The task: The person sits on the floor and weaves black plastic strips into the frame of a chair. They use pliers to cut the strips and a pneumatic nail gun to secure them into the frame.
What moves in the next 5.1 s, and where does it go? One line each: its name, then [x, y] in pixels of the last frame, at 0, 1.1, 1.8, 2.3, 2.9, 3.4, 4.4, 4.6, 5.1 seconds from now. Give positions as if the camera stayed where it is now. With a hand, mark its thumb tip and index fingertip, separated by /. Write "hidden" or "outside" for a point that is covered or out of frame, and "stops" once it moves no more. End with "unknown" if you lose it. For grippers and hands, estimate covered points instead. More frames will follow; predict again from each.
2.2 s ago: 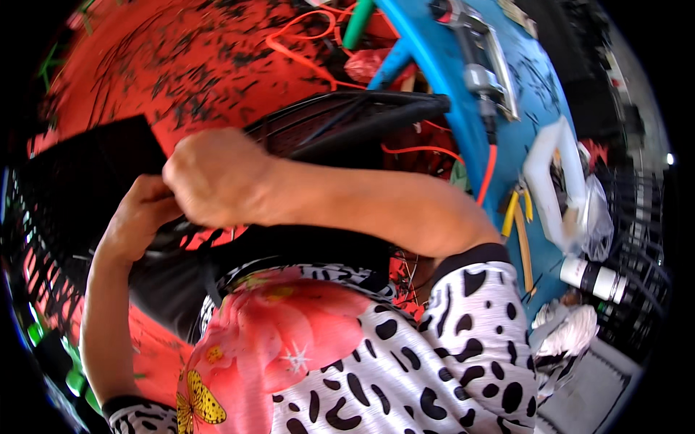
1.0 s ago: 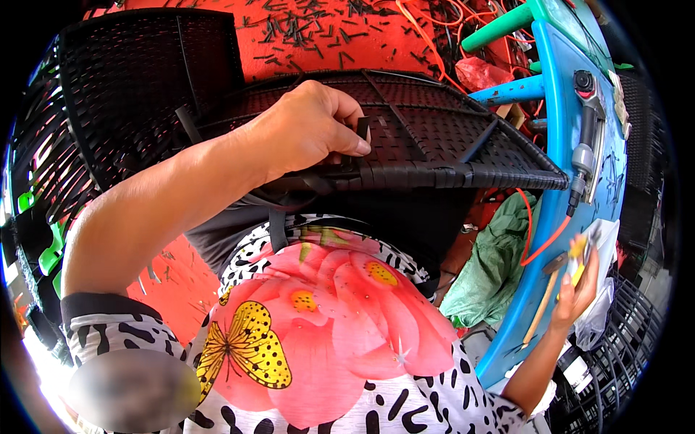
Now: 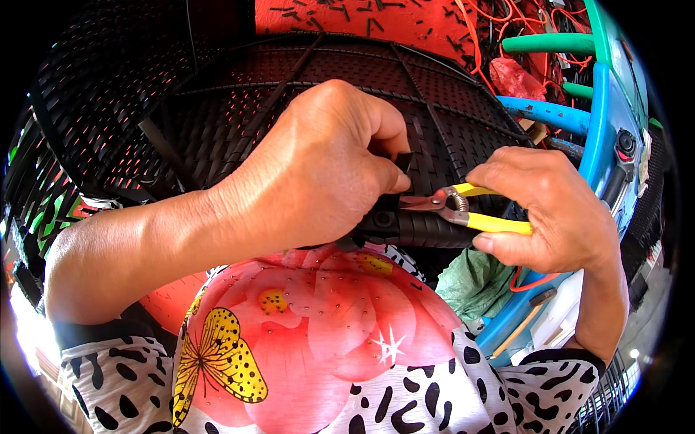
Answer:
black woven chair frame: [261, 114] [254, 92] [323, 138] [237, 151] [219, 135] [181, 138] [210, 101] [209, 99] [186, 102]
yellow-handled cutting pliers: [465, 207] [453, 190] [592, 306] [550, 292] [522, 337] stops
left hand: [391, 180]/[386, 176] [383, 149]/[383, 137] [365, 292]/[382, 284] [340, 306]/[350, 298] [340, 265]/[343, 261] [338, 129]/[363, 98] [379, 114]/[361, 102] [390, 114]/[367, 90] [365, 102]/[344, 94]
right hand: [487, 249]/[486, 185] [472, 224]/[474, 176] [574, 319]/[598, 266] [544, 291]/[552, 286] [440, 239]/[481, 207] [395, 174]/[407, 182] [479, 284]/[435, 275] [539, 90]/[467, 167] outside

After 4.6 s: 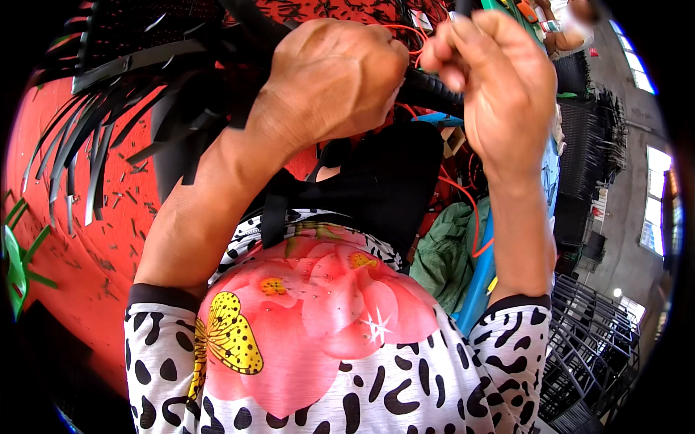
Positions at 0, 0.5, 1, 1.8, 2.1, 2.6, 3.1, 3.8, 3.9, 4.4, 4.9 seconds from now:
black woven chair frame: [255, 65] [261, 49] [249, 40] [254, 7] [258, 3] [262, 2] [253, 22] [256, 26] [255, 24] [340, 25] [423, 41]
left hand: [387, 78]/[376, 64] [377, 69]/[375, 58] [374, 61]/[400, 39] [375, 24]/[412, 9] [372, 27]/[411, 13] [372, 25]/[412, 10] [363, 31]/[392, 20] [372, 44]/[384, 22] [371, 42]/[389, 20] [372, 23]/[397, 8] [427, 14]/[429, 7]
right hand: [464, 21]/[453, 47] outside [365, 10]/[381, 18] [394, 4]/outside [386, 9]/[369, 3] [405, 10]/[403, 5] [390, 55]/[405, 50] [409, 11]/[420, 13] [405, 8]/[414, 10] outside [524, 140]/[541, 155]

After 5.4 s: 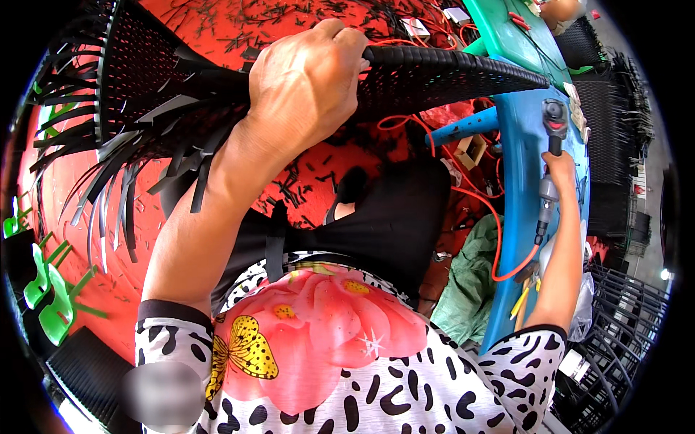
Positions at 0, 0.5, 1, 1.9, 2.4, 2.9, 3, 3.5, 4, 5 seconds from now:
black woven chair frame: [261, 98] [255, 105] [247, 98] [254, 100] [248, 96] [241, 105] [243, 107] [245, 111] [334, 111] [344, 98]
grey pneumatic nail gun: [555, 152] [577, 168] [497, 156] [588, 175] [488, 194] [449, 170] [441, 172] [447, 231] [556, 178] [541, 178]
left hand: [353, 62]/[353, 45] [348, 65]/[363, 48] [355, 71]/[366, 62] [353, 62]/[350, 42] [351, 59]/[349, 37] [352, 70]/[361, 2] [352, 69]/[369, 6] [355, 67]/[351, 41] [348, 73]/[350, 35] [310, 41]/[318, 13]
right hand: [541, 152]/[548, 160] [560, 226]/[553, 161] [496, 252]/[483, 185] [558, 240]/[561, 163] [487, 271]/[480, 235] [476, 253]/[468, 220] [477, 251]/[463, 198] [478, 246]/[466, 172] [535, 167]/[547, 165] [509, 297]/[537, 275]

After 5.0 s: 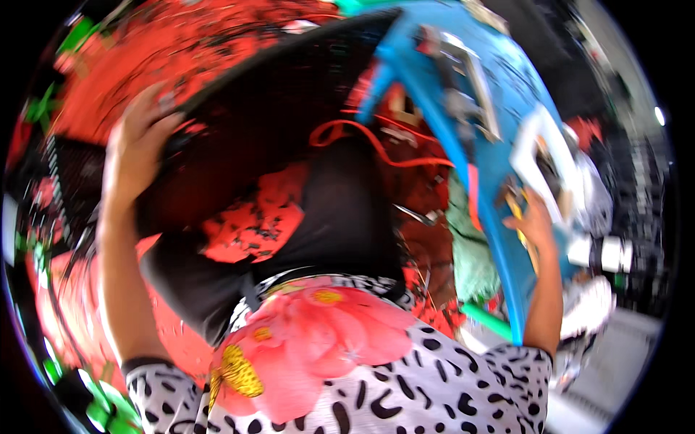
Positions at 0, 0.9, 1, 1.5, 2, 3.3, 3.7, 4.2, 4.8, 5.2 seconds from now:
black woven chair frame: [223, 141] [142, 196] [137, 191] [163, 191] [165, 195] [157, 201] [160, 201] [151, 198] [152, 195] [156, 189]
yellow-handled cutting pliers: [517, 212] [217, 107] [222, 101] [521, 193] [528, 205] stops
left hand: [170, 118]/[167, 92] [187, 140]/[160, 83] [186, 132]/[170, 81] [144, 95]/[154, 73] [139, 98]/[150, 84] [217, 139]/[204, 145] [221, 146]/[205, 138] [208, 146]/[193, 132] [211, 141]/[193, 133] [203, 153]/[199, 125]
right hand: [508, 225]/[526, 188] [274, 101]/[255, 69] [277, 82]/[257, 60] [521, 207]/[529, 184] [196, 153]/[189, 143] [184, 131]/[216, 158] [169, 91]/[205, 92] [167, 95]/[192, 86] [170, 95]/[193, 86] [206, 121]/[225, 118]

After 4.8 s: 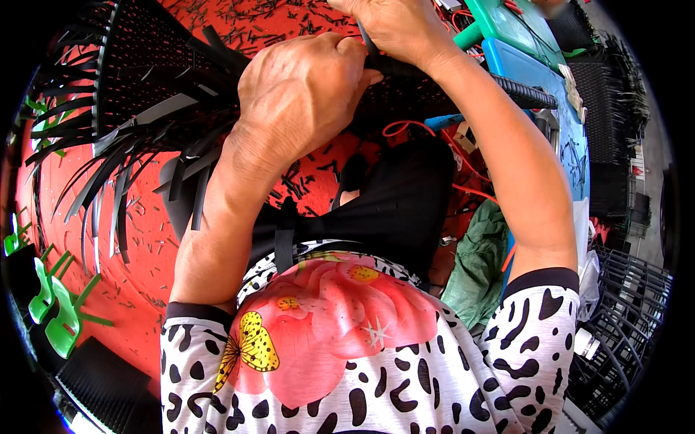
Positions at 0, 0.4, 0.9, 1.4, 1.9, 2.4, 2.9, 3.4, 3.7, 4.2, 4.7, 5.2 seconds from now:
black woven chair frame: [250, 92] [246, 90] [243, 101] [241, 100] [239, 101] [237, 112] [238, 110] [246, 104] [323, 92] [352, 86] [303, 72] [252, 93]
grey pneumatic nail gun: [547, 155] [547, 155] [547, 155] [547, 155] [547, 155] [547, 155] [547, 155] [547, 155] [547, 155] [547, 155] [541, 134] [589, 138]
left hand: [363, 77]/[349, 56] [351, 83]/[372, 54] [348, 84]/[370, 57] [340, 81]/[366, 57] [341, 81]/[364, 58] [346, 80]/[354, 67] [353, 90]/[353, 66] [348, 96]/[368, 69] [349, 91]/[365, 74] [329, 45]/[338, 28] [352, 55]/[361, 36] [349, 52]/[351, 30]
right hand: [332, 2]/[356, 11] [334, 52]/[353, 60] [379, 63]/[350, 55] [361, 51]/[345, 47] [379, 51]/[362, 48] [382, 91]/[380, 81] [378, 61]/[379, 48] [361, 63]/[370, 74] [372, 67]/[397, 36] [441, 48]/[459, 21] [523, 132]/[533, 143] [585, 142]/[582, 135]

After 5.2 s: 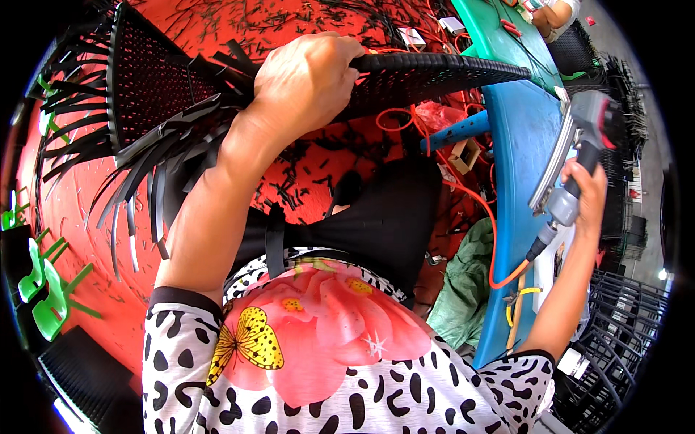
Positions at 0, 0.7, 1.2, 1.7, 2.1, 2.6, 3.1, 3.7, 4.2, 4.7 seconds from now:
black woven chair frame: [255, 103] [248, 108] [251, 104] [255, 105] [255, 101] [252, 102] [252, 102] [251, 102] [270, 101] [356, 103]
grey pneumatic nail gun: [578, 157] [492, 137] [497, 131] [502, 139] [500, 138] [496, 140] [501, 140] [501, 144] [562, 157] [525, 150]
left hand: [345, 71]/[349, 50] [351, 74]/[364, 60] [357, 73]/[356, 70] [363, 76]/[361, 76] [334, 77]/[321, 75] [335, 69]/[320, 73] [334, 67]/[318, 67] [357, 73]/[358, 76] [353, 92]/[358, 77] [321, 63]/[324, 45]
right hand: [573, 162]/[571, 155] [475, 194]/[475, 188] [481, 188]/[473, 169] [484, 195]/[466, 149] [477, 195]/[461, 155] [470, 194]/[468, 200] [473, 196]/[462, 183] [472, 189]/[462, 170] [560, 157]/[558, 153] [513, 140]/[530, 140]

